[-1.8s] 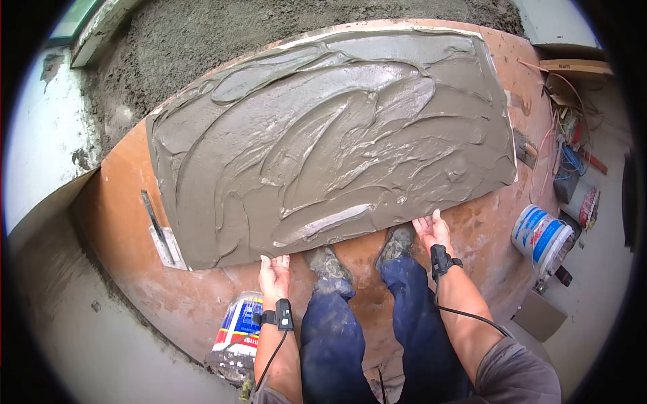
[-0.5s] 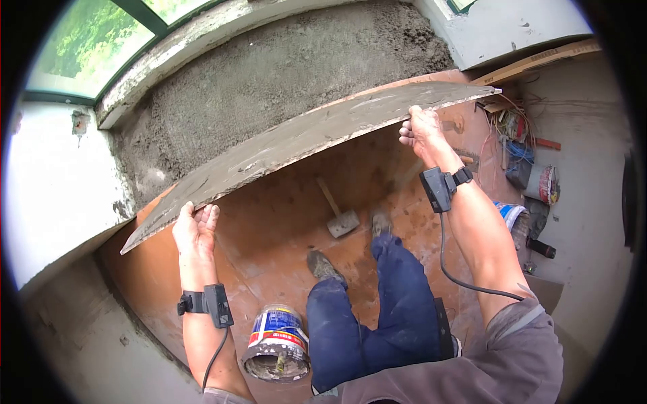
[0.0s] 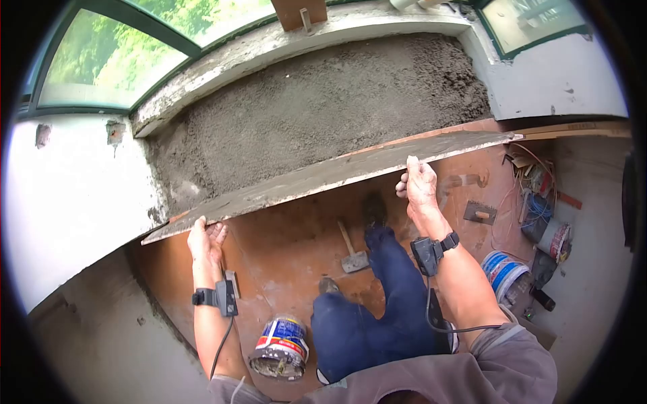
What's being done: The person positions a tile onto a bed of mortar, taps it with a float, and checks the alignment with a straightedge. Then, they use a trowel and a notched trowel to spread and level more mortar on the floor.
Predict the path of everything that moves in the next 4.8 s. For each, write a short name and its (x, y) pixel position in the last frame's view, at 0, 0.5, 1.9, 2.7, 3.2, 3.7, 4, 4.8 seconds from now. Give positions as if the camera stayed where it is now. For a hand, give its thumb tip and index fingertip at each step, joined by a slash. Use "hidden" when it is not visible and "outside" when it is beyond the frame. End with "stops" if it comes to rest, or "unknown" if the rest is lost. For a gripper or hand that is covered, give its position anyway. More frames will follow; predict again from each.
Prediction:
large orange wood-pattern tile: (323, 174) (293, 147) (263, 104) (286, 110) (287, 114) (288, 117) (290, 116) (329, 115)
left hand: (201, 217)/(206, 218) (194, 181)/(198, 185) (211, 199)/(216, 205) (198, 258)/(203, 260) unknown
right hand: (411, 154)/(407, 170) (323, 153)/(317, 133) (283, 47)/(294, 48) (297, 52)/(298, 52) unknown

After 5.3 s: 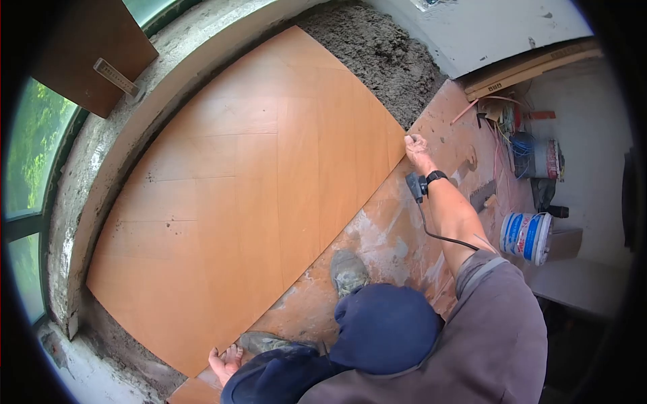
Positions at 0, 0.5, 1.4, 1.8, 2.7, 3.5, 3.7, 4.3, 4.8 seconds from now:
large orange wood-pattern tile: (243, 192) (242, 195) (239, 194) (250, 190) (205, 226) (207, 227) (213, 209) (236, 156) (215, 230)
left hand: (212, 347)/(224, 344) (213, 344)/(225, 338) (206, 340)/(220, 338) (207, 330)/(224, 339) (183, 371)/(187, 377) (132, 330)/(138, 333) unknown
right hand: (405, 136)/(409, 136) (398, 123)/(399, 127) (385, 111)/(392, 122) (382, 111)/(391, 122) (325, 181)/(336, 151) (177, 148)/(173, 111) unknown

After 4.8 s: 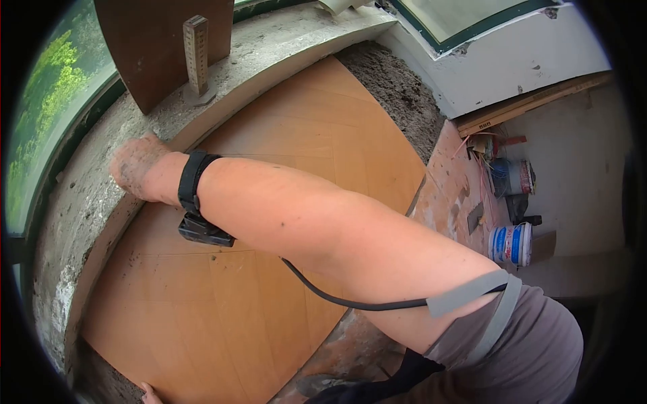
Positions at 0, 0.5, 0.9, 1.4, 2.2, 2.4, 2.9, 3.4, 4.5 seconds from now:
large orange wood-pattern tile: (258, 268) (234, 270) (235, 263) stops
grey rectangular tapping float with handle: outside outside outside outside outside outside (284, 391) (247, 287) (224, 258)
left hand: (145, 385)/(151, 388) (144, 378)/(150, 386) outside outside outside outside (336, 378)/(328, 371) (211, 378)/(185, 378) unknown
right hand: (139, 180)/(133, 180) (131, 173)/(131, 166) (139, 239)/(137, 216) (180, 375)/(185, 353) (285, 320)/(296, 292) (265, 401)/(277, 363) (284, 349)/(285, 360) (291, 291)/(299, 304) (262, 279)/(273, 292)

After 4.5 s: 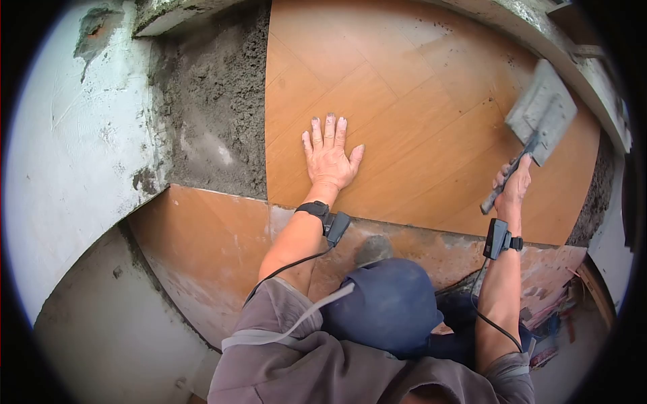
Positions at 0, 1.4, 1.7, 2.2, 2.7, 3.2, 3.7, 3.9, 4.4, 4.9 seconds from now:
grey rectangular tapping float with handle: (540, 116) (446, 171) (461, 153) (465, 151) (459, 150) (458, 143) (445, 141) (454, 138) (444, 129) (430, 136)
right hand: (525, 151)/(509, 163) (457, 164)/(451, 182) (468, 178)/(465, 191) (471, 193)/(469, 206) (462, 195)/(462, 205) (471, 185)/(463, 201) (449, 187)/(439, 202) (463, 182)/(451, 196) (451, 175)/(436, 190) (438, 178)/(427, 195)

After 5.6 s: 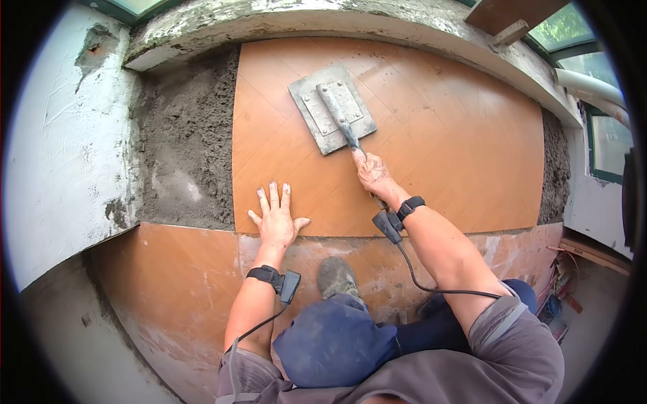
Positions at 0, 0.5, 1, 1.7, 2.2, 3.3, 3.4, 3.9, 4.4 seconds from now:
grey rectangular tapping float with handle: (335, 111) (330, 101) (420, 143) (506, 160) (523, 182) (550, 148) (525, 148) (513, 118) (483, 87)
right hand: (357, 143)/(362, 158) (355, 131)/(363, 140) (446, 178)/(448, 189) (503, 199)/(493, 204) (516, 208)/(506, 220) (536, 179)/(525, 185) (524, 172)/(515, 182) (518, 151)/(507, 165) (500, 141)/(490, 154)

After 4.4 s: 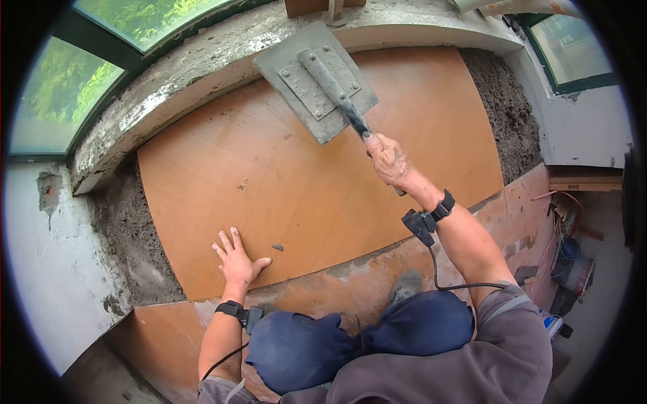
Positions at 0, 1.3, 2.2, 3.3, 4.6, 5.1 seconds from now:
grey rectangular tapping float with handle: (319, 85) (376, 152) (449, 150) (484, 118) (277, 105) (176, 167)
right hand: (367, 136)/(370, 153) (407, 204)/(410, 211) (453, 185)/(449, 198) (481, 155)/(469, 167) (315, 136)/(335, 161) (200, 188)/(216, 202)

